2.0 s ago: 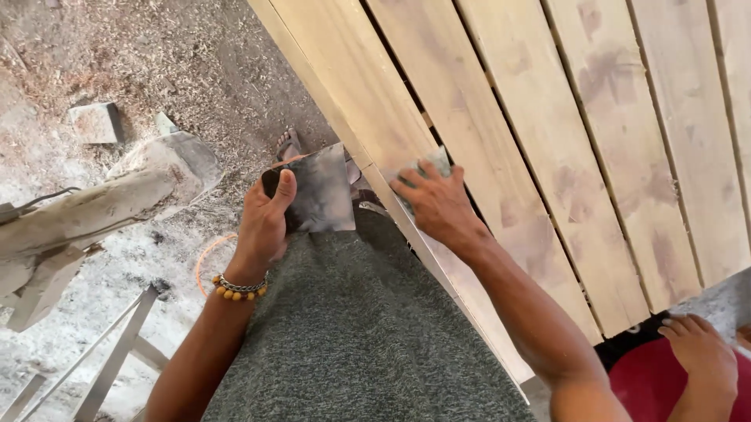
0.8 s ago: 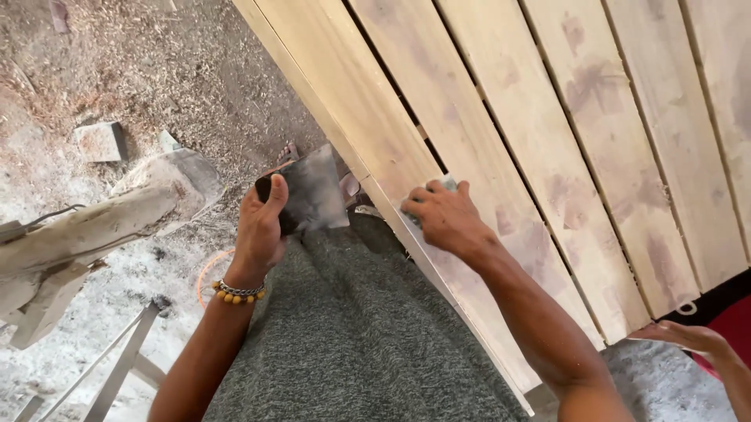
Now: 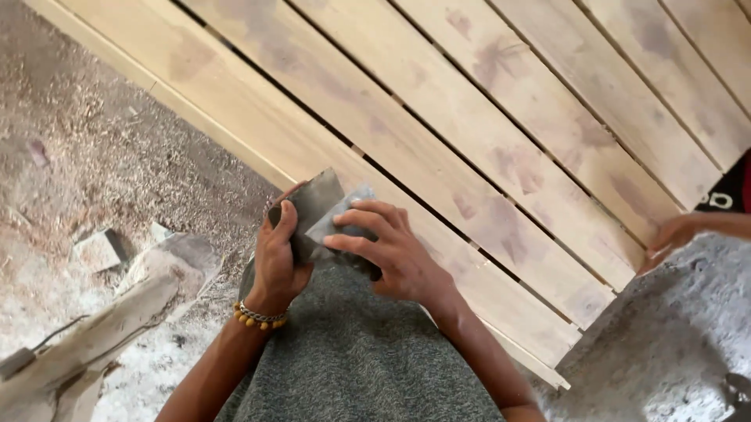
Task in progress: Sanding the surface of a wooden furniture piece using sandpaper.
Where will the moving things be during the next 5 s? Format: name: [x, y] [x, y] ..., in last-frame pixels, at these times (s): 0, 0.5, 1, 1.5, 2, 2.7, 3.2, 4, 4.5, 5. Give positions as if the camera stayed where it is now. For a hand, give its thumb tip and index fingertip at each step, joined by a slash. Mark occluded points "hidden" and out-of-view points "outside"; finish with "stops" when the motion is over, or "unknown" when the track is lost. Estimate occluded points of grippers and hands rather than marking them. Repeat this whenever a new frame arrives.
wide metal scraper with black grip: [310, 211] [364, 215] [349, 168] outside outside outside outside outside outside outside
small metal scraper with black grip: [350, 229] [450, 212] [387, 205] [284, 7] outside outside outside outside [319, 11] [287, 50]
left hand: [283, 199]/[309, 184] [339, 186]/[359, 175] [343, 157]/[355, 139] outside outside outside outside outside outside outside
right hand: [363, 265]/[332, 242] [436, 234]/[428, 205] [380, 230]/[364, 208] [298, 24]/outside outside outside outside outside [316, 20]/[321, 5] [278, 45]/[298, 46]

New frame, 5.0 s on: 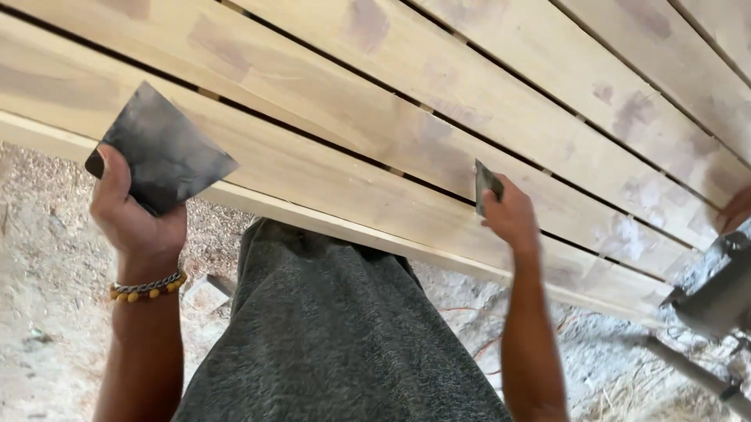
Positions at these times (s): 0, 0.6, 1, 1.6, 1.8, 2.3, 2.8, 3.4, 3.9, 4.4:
wide metal scraper with black grip: [164, 149] [197, 152] [296, 196] [222, 88] [294, 131] [472, 182] [609, 218] [632, 237] [529, 259] [513, 297]
small metal scraper with black grip: [486, 188] [440, 190] [313, 212] [271, 189] [312, 193] [476, 224] [590, 237] [587, 250] [548, 237] [570, 274]
left hand: [98, 149]/[130, 121] [130, 132]/[184, 127] [253, 172]/[299, 174] [169, 132]/[187, 64] [236, 196]/[257, 108] [422, 219]/[449, 164] [591, 239]/[605, 204] [619, 247]/[644, 223] [550, 242]/[540, 222] [520, 264]/[530, 270]
right hand: [485, 191]/[486, 176] [443, 205]/[443, 181] [307, 226]/[315, 190] [292, 232]/[270, 189] [305, 239]/[304, 200] [446, 257]/[477, 240] [556, 248]/[592, 250] [561, 260]/[596, 257] [521, 257]/[551, 246] [564, 273]/[578, 267]

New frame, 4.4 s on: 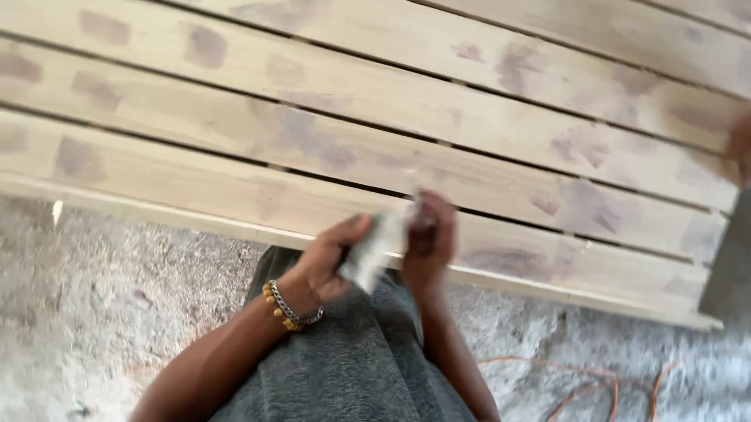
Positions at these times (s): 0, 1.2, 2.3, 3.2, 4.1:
wide metal scraper with black grip: [370, 252] [295, 185] [199, 171] [244, 219] [273, 260]
small metal scraper with black grip: [417, 211] [355, 217] [339, 173] [283, 205] [322, 287]
left hand: [365, 212]/[383, 219] [279, 171]/[282, 165] [178, 150]/[194, 153] [205, 196]/[248, 195] [261, 275]/[260, 245]
right hand: [415, 213]/[419, 199] [354, 234]/[336, 224] [323, 207]/[326, 168] [286, 225]/[298, 192] [328, 309]/[309, 288]

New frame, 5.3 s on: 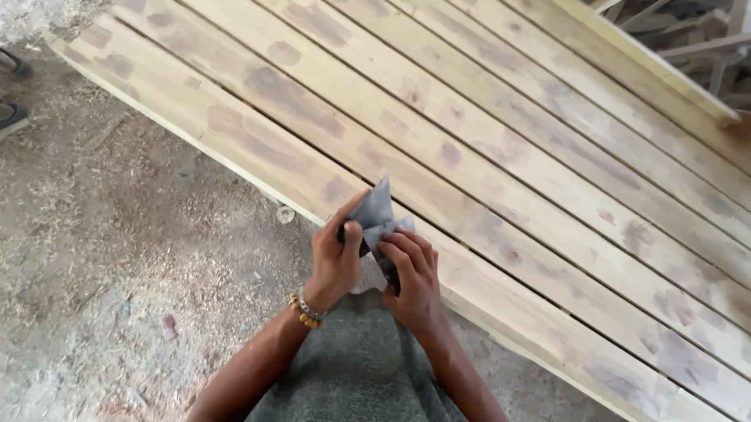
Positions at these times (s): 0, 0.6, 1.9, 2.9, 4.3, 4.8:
wide metal scraper with black grip: [371, 209] [361, 212] [594, 392] outside outside outside
small metal scraper with black grip: [388, 246] [370, 260] [724, 415] outside outside hidden
left hand: [357, 224]/[363, 197] [340, 192]/[361, 199] [601, 362]/[600, 375] outside outside outside
right hand: [397, 275]/[384, 246] [367, 260]/[368, 253] outside/[749, 416] outside outside unknown

